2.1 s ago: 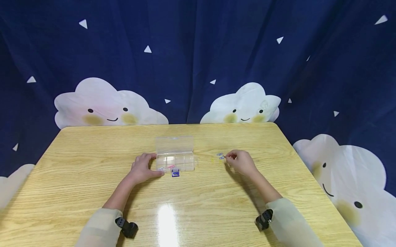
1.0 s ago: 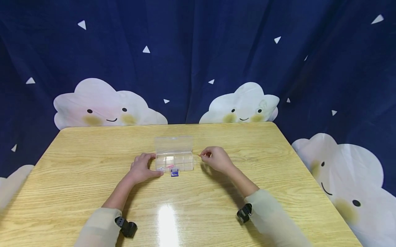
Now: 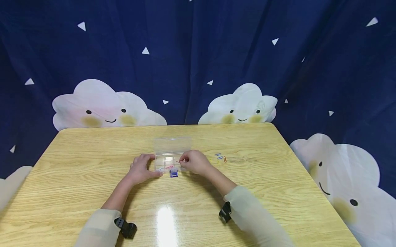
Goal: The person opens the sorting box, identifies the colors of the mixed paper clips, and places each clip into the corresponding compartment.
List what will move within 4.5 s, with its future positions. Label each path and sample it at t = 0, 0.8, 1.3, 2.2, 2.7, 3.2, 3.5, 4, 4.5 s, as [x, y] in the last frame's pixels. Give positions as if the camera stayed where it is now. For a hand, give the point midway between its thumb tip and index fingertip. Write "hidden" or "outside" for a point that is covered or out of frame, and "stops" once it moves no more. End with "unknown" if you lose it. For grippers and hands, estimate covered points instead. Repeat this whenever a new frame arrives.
red paper clip: [225, 160] [225, 160] [225, 160] [226, 159] [225, 158] [224, 157] [226, 157] [225, 154] [218, 153]
right hand: [182, 163] [199, 157] [230, 155] [227, 159] [227, 160] [228, 160] [229, 158] [228, 155] [220, 155]

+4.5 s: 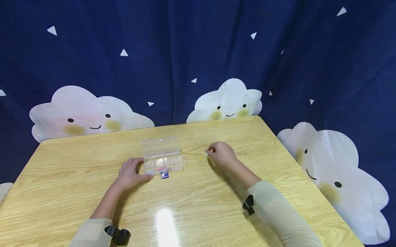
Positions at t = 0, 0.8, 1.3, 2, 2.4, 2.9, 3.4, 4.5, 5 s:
red paper clip: [207, 150] [196, 152] [188, 153] [181, 156] [176, 159] [172, 160] [169, 164] stops
right hand: [209, 152] [198, 154] [192, 154] [184, 157] [179, 159] [175, 161] [171, 164] [171, 163] [177, 157]

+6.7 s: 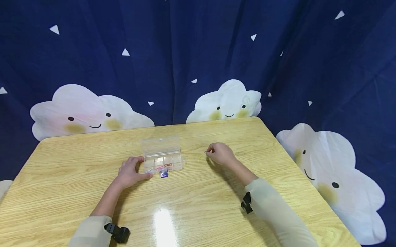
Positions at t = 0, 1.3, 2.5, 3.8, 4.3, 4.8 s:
yellow paper clip: [208, 159] [207, 160] [204, 156] [184, 160] [178, 161] [177, 164]
right hand: [208, 154] [208, 160] [207, 156] [186, 160] [181, 161] [180, 162]

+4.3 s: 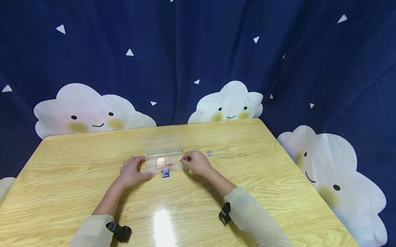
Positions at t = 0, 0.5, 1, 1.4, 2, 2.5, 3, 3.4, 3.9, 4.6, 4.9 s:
yellow paper clip: [203, 159] [203, 159] [203, 159] [203, 159] [203, 159] [203, 159] [201, 160] [201, 160] [201, 158] [196, 160] [192, 160]
right hand: [183, 161] [182, 162] [186, 160] [192, 158] [200, 158] [205, 158] [204, 161] [204, 161] [205, 160] [199, 160] [195, 160]

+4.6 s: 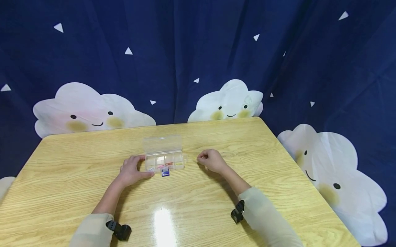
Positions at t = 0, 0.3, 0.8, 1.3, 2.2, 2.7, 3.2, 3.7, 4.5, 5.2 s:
yellow paper clip: [196, 159] [192, 159] [185, 160] [179, 162] stops
right hand: [199, 159] [195, 160] [188, 160] [183, 162] [188, 159] [195, 158] [202, 156] [207, 154] [213, 153] [213, 152]

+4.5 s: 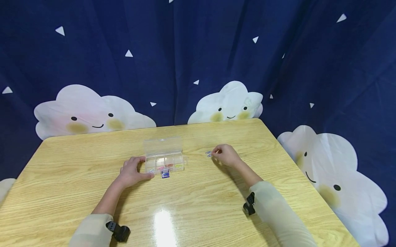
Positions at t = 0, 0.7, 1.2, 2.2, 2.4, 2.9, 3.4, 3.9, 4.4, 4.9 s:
white paper clip: [210, 154] [210, 154] [210, 154] [208, 155] [207, 154] [204, 154] [196, 153] [188, 152] [179, 152] [176, 154]
right hand: [213, 154] [213, 154] [212, 156] [210, 157] [209, 156] [207, 153] [199, 152] [192, 152] [183, 153] [179, 155]

